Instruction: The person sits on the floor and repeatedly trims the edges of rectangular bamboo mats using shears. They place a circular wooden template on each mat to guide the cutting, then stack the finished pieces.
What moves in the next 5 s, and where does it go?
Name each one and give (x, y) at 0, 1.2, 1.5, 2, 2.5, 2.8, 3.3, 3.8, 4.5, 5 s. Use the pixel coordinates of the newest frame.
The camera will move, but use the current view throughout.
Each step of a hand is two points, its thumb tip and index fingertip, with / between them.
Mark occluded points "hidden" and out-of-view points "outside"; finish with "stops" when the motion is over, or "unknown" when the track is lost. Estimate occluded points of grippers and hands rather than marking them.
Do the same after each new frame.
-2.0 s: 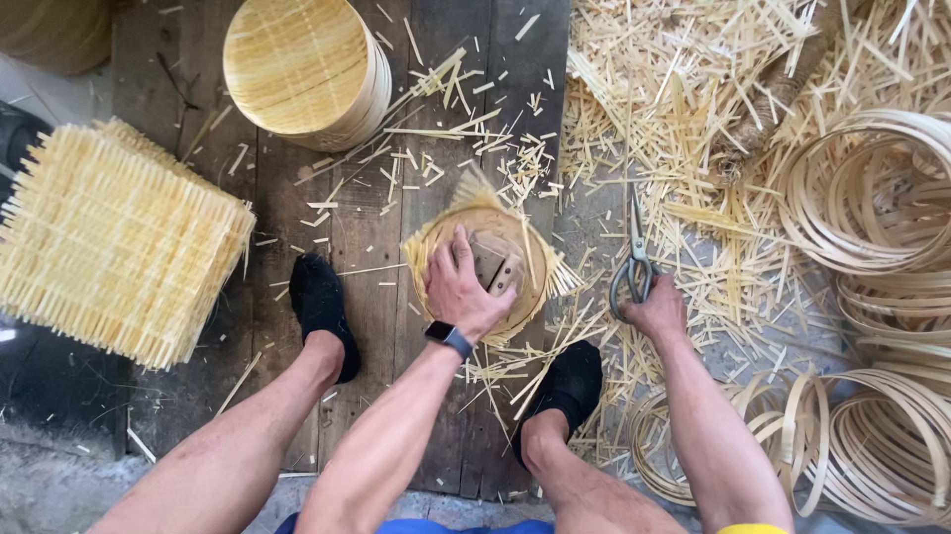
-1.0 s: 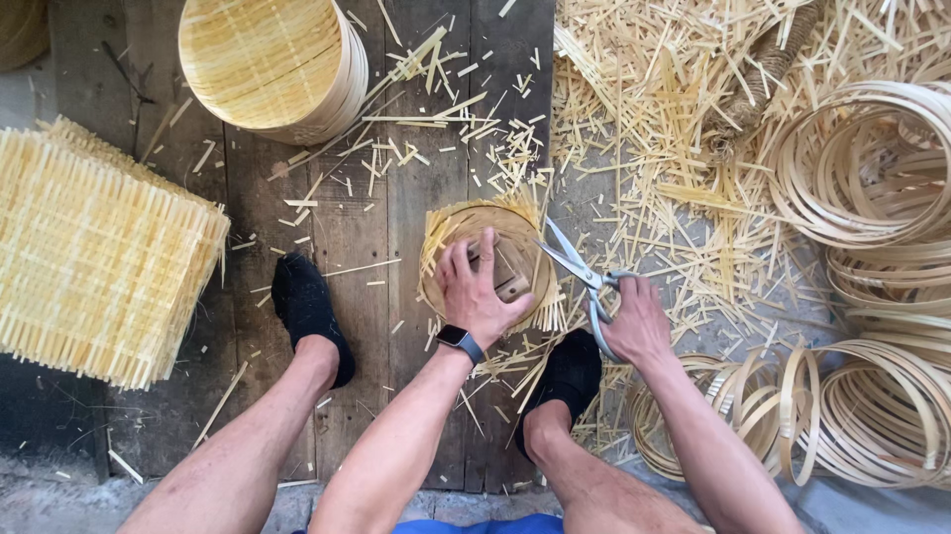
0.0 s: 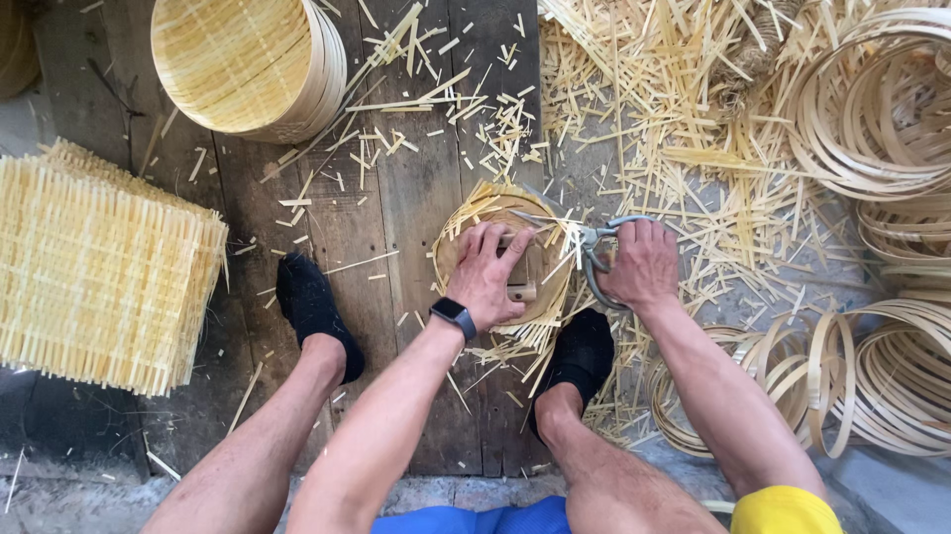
metal shears: (585, 236) (584, 226) (583, 226) (582, 218) (578, 232) (579, 235) (568, 226) (583, 235) (570, 229) (635, 213)
left hand: (522, 311)/(535, 231) (494, 318)/(549, 255) (535, 288)/(514, 234) (520, 307)/(528, 256) (510, 316)/(531, 272) (492, 327)/(528, 291) (522, 300)/(487, 228) (487, 315)/(524, 247) (523, 304)/(525, 249) (469, 217)/(451, 196)
right hand: (614, 254)/(634, 244) (615, 239)/(628, 227) (601, 246)/(632, 223) (600, 250)/(628, 213) (612, 250)/(623, 234) (598, 251)/(625, 241) (604, 251)/(621, 229) (610, 240)/(619, 229) (601, 244)/(614, 222) (628, 251)/(670, 230)

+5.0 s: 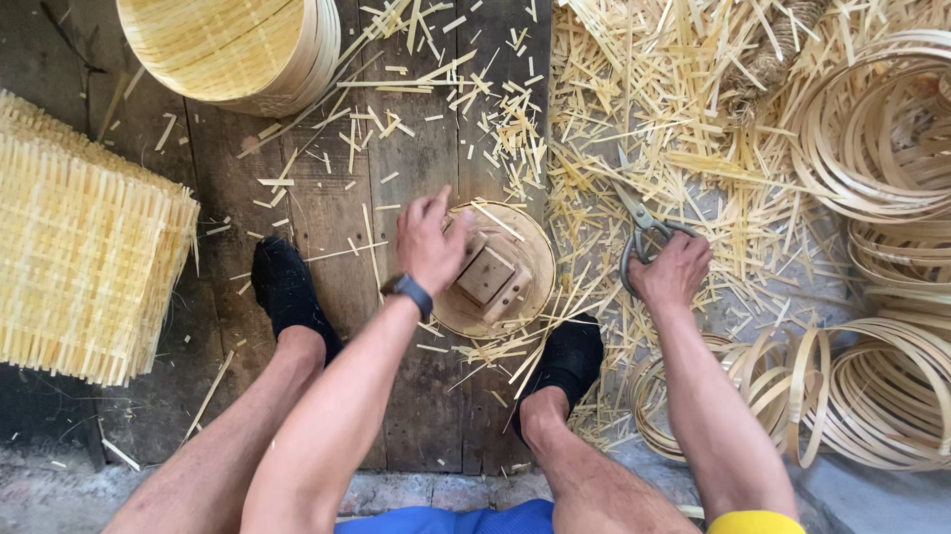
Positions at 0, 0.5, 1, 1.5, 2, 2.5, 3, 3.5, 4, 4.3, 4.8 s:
round wooden template with handle: (492, 271) (499, 276) (501, 275) (492, 260) (514, 258) (556, 296) (631, 266) (638, 262) (641, 260) (643, 256) (566, 229)
round woven bamboo tray: (492, 271) (499, 275) (501, 275) (492, 260) (498, 253) (462, 249) (431, 236) (272, 20) outside (199, 3) outside
left hand: (474, 213)/(455, 190) (498, 203)/(488, 203) (445, 257)/(434, 248) (452, 297)/(459, 298) (486, 309)/(472, 252) (408, 223)/(425, 218) (496, 294)/(485, 253) (300, 132)/(316, 108) (252, 98)/(266, 77) (250, 101)/(263, 74) (290, 121)/(259, 72)
right hand: (631, 259)/(676, 241) (549, 248)/(555, 244) (559, 289)/(557, 288) (539, 299)/(535, 300) (525, 286)/(552, 246) (589, 306)/(574, 282) (621, 269)/(682, 254) (629, 267)/(687, 256) (635, 266)/(690, 252) (639, 259)/(684, 254) (603, 251)/(584, 222)

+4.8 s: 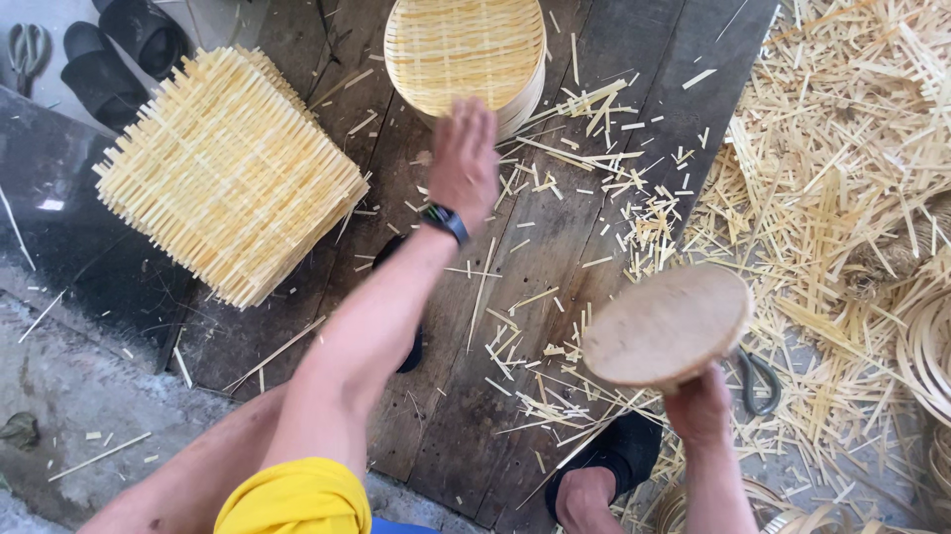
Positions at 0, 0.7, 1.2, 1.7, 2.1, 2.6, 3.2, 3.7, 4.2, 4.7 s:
round wooden template with handle: (667, 326) (615, 328) (600, 294) hidden hidden hidden hidden hidden hidden hidden
woven bamboo mat: (229, 175) (229, 175) (265, 160) (564, 256) (587, 307) (598, 293) (619, 307) stops
thin bamboo hoop: hidden hidden hidden hidden hidden hidden outside (919, 369) (686, 524) (721, 303)
left hand: (485, 151)/(488, 109) (354, 207)/(327, 161) (319, 209)/(302, 174) (516, 340)/(542, 323) (523, 297)/(507, 267) (509, 289)/(507, 275) (480, 247)/(454, 220) (812, 413)/(827, 391) (714, 287)/(674, 387) (576, 227)/(592, 263)
right hand: (703, 357)/(685, 326) (677, 362)/(643, 333) (673, 367)/(623, 369) (693, 361)/(652, 343) (636, 346)/(646, 335) (651, 334)/(663, 324) outside (908, 479)/outside (687, 406)/(703, 392) (901, 365)/(827, 357)

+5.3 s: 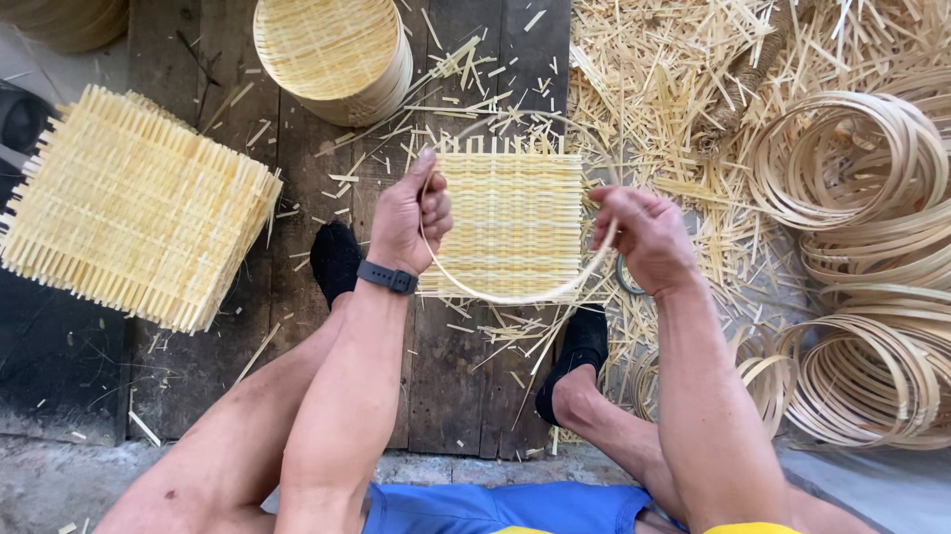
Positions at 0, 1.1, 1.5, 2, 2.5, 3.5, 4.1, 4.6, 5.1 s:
metal shears: (624, 270) (624, 270) (624, 270) (624, 270) (624, 270) (624, 270) (622, 239) (613, 254) (604, 264)
woven bamboo mat: (499, 223) (499, 223) (499, 223) (500, 196) (491, 175) (513, 201) (509, 219) stops
thin bamboo hoop: (519, 206) (497, 222) (494, 228) (505, 219) (498, 208) (507, 210) (493, 228) (495, 229) (502, 227)
left hand: (428, 155)/(436, 183) (430, 219)/(422, 214) (429, 225)/(420, 219) (497, 158)/(492, 145) (493, 148)/(492, 152) (523, 184)/(504, 170) (524, 260)/(480, 197) (527, 259)/(508, 190) (532, 269)/(509, 184)
right hand: (611, 195)/(596, 201) (559, 221)/(568, 212) (556, 229)/(564, 221) (482, 280)/(492, 213) (495, 197)/(491, 161) (726, 250)/(726, 247) (625, 282)/(644, 263) (591, 275)/(600, 279) (584, 276)/(603, 286)

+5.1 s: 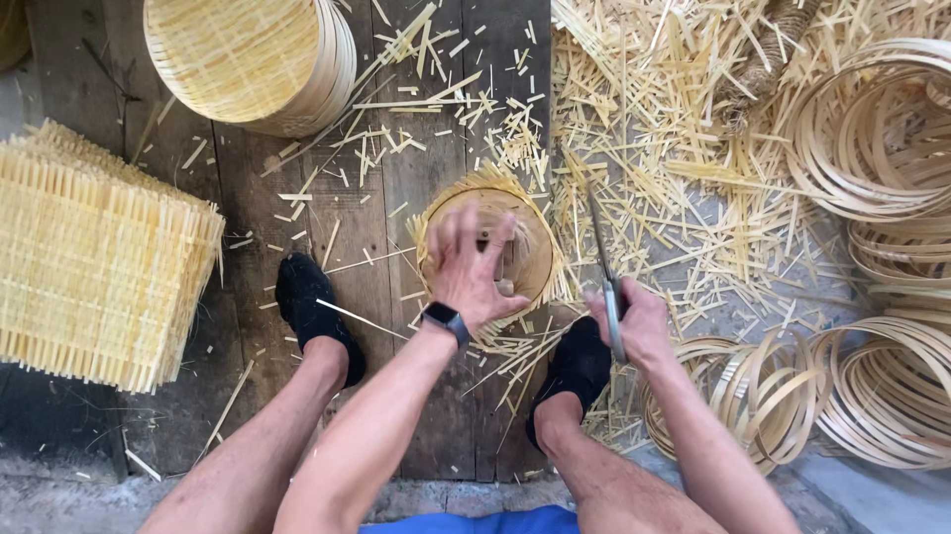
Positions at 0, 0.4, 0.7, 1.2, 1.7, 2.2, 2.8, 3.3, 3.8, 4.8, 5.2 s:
metal shears: (609, 282) (591, 250) (595, 243) (599, 242) (588, 232) (597, 240) (605, 249) (588, 233) (599, 241) (581, 226) (578, 227)
round wooden template with handle: (489, 252) (497, 256) (501, 259) (503, 260) (509, 260) (505, 264) (510, 265) (509, 262) (505, 263) (498, 265) (494, 274)
woven bamboo mat: (489, 252) (497, 256) (502, 258) (504, 259) (509, 260) (506, 263) (511, 265) (510, 262) (505, 263) (498, 265) (494, 274)
thin bamboo hoop: (489, 252) (497, 256) (501, 259) (503, 260) (509, 260) (505, 264) (510, 265) (509, 262) (505, 263) (498, 265) (494, 274)
left hand: (527, 293)/(492, 207) (514, 293)/(513, 220) (508, 299)/(532, 232) (548, 284)/(508, 219) (541, 303)/(541, 239) (531, 313)/(534, 235) (525, 320)/(541, 231) (531, 308)/(528, 231) (501, 312)/(547, 250) (515, 317)/(531, 260) (498, 327)/(526, 284)
right hand: (586, 297)/(610, 301) (606, 264)/(626, 260) (624, 255)/(636, 248) (617, 253)/(637, 244) (613, 254)/(639, 240) (621, 248)/(638, 241) (617, 275)/(645, 248) (613, 256)/(640, 243) (618, 247)/(636, 241) (609, 247)/(629, 235) (593, 255)/(623, 226)

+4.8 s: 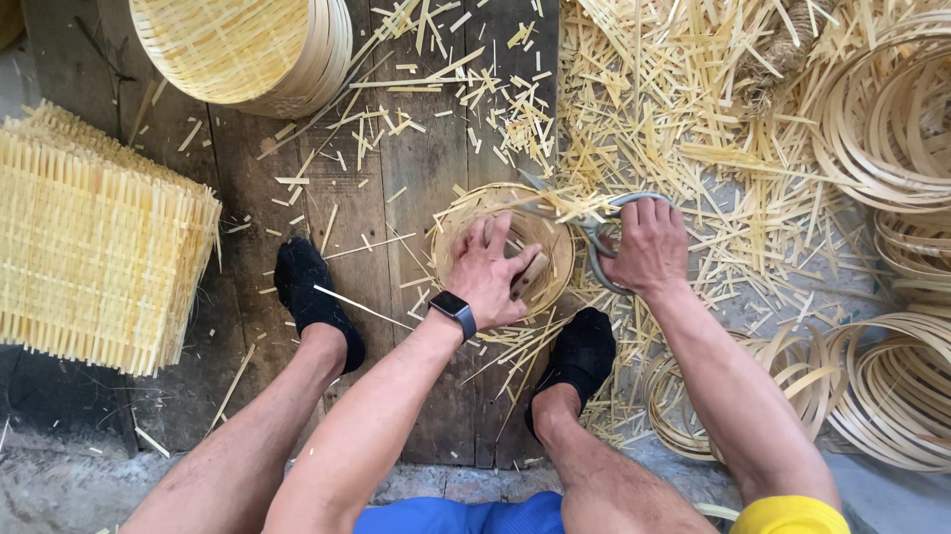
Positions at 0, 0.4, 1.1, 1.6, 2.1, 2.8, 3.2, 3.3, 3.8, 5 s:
metal shears: (591, 215) (589, 216) (643, 202) (630, 204) stops
round wooden template with handle: (504, 254) (499, 262) (498, 267) (517, 271) (515, 274) (504, 241) (501, 243) (517, 246) (561, 265) (659, 262)
woven bamboo mat: (504, 254) (499, 262) (498, 267) (517, 271) (515, 274) (504, 241) (493, 241) (506, 241) (481, 239) (208, 13)
thin bamboo hoop: (504, 254) (499, 262) (498, 267) (517, 271) (515, 274) (504, 241) (493, 241) (506, 241) (481, 239) (208, 13)
left hand: (518, 309)/(537, 250) (500, 318)/(531, 275) (478, 217)/(458, 202) (510, 217)/(492, 202) (458, 260)/(449, 250) (470, 282)/(476, 280) (463, 277)/(460, 255) (482, 284)/(476, 248) (419, 216)/(438, 226) (256, 106)/(272, 83)
right hand: (620, 238)/(643, 226) (603, 246)/(636, 217) (631, 245)/(669, 219) (558, 228)/(565, 224) (571, 282)/(572, 282) (554, 280)/(552, 273) (545, 278)/(576, 231) (526, 292)/(565, 233) (588, 302)/(593, 235) (638, 273)/(718, 239)

